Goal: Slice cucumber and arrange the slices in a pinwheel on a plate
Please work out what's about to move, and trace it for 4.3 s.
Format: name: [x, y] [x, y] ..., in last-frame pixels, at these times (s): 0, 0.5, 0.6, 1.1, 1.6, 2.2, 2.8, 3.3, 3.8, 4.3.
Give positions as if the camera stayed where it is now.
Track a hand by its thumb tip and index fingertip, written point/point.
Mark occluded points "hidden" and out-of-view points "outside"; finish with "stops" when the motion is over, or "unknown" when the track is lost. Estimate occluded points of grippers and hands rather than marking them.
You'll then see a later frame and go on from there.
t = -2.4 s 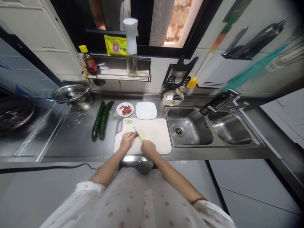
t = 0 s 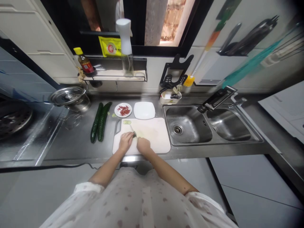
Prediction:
kitchen knife with black handle: [136, 135] [136, 136] [137, 136] [140, 141] [144, 145] [148, 141] [149, 144] [151, 142] stops
thin cucumber slice: hidden hidden hidden hidden [137, 134] [144, 136] [143, 139] [132, 126] [131, 122] [131, 122]
left hand: [132, 136]/[135, 134] [132, 137]/[135, 134] [132, 136]/[135, 133] [132, 136]/[135, 134] [132, 135]/[135, 133] [128, 131]/[129, 128] [143, 137]/[143, 137] [131, 125]/[130, 126] [129, 122]/[130, 120] [129, 121]/[130, 122]
right hand: [140, 142]/[139, 142] [141, 143]/[139, 143] [142, 144]/[140, 143] [145, 148]/[144, 148] [149, 150]/[148, 151] [155, 146]/[153, 139] [154, 148]/[153, 140] [157, 148]/[156, 140] stops

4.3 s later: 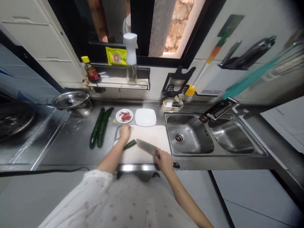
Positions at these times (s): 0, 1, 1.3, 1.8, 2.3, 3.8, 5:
kitchen knife with black handle: [152, 149] [146, 142] [141, 143] [139, 144] stops
left hand: [129, 127]/[130, 128] [130, 142]/[132, 141] [132, 144]/[134, 141] stops
right hand: [157, 156]/[156, 148] [148, 148]/[148, 150] [145, 148]/[145, 151] [142, 149]/[143, 151] [142, 149]/[142, 149] [143, 151]/[141, 151] [143, 152]/[142, 152]

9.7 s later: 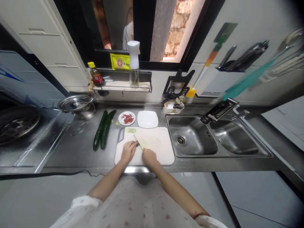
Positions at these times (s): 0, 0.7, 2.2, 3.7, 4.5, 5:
kitchen knife with black handle: [140, 145] [140, 146] [142, 148] [151, 151] [151, 150] [153, 151]
left hand: [135, 146]/[138, 143] [135, 146]/[138, 143] [135, 146]/[138, 142] [132, 144]/[134, 141] [146, 144]/[145, 143] [140, 137]/[139, 138]
right hand: [146, 153]/[144, 153] [146, 153]/[144, 153] [147, 157]/[146, 156] [156, 155]/[155, 155] [155, 153]/[154, 146] [159, 156]/[159, 149]

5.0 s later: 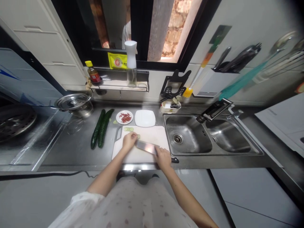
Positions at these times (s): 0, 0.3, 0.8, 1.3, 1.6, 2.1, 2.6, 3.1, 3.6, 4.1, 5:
kitchen knife with black handle: [150, 149] [152, 149] [152, 149] [153, 148] [152, 148] [151, 148] [149, 146] [147, 144] [142, 146] stops
thin cucumber slice: [138, 136] [134, 132] [134, 130] stops
left hand: [137, 136]/[137, 136] [133, 132]/[132, 132] [132, 129]/[132, 130] [132, 128]/[132, 128] [132, 128]/[132, 129] [127, 134]/[129, 132] [130, 142]/[131, 141] [133, 143]/[134, 140] [135, 144]/[136, 143] stops
right hand: [156, 154]/[156, 147] [157, 154]/[157, 148] [158, 154]/[157, 148] [158, 154]/[157, 147] [157, 154]/[157, 147] [157, 153]/[156, 147] [154, 150]/[153, 148] [150, 149]/[150, 151] [145, 150]/[146, 152] [144, 150]/[144, 151] [144, 154]/[143, 154]

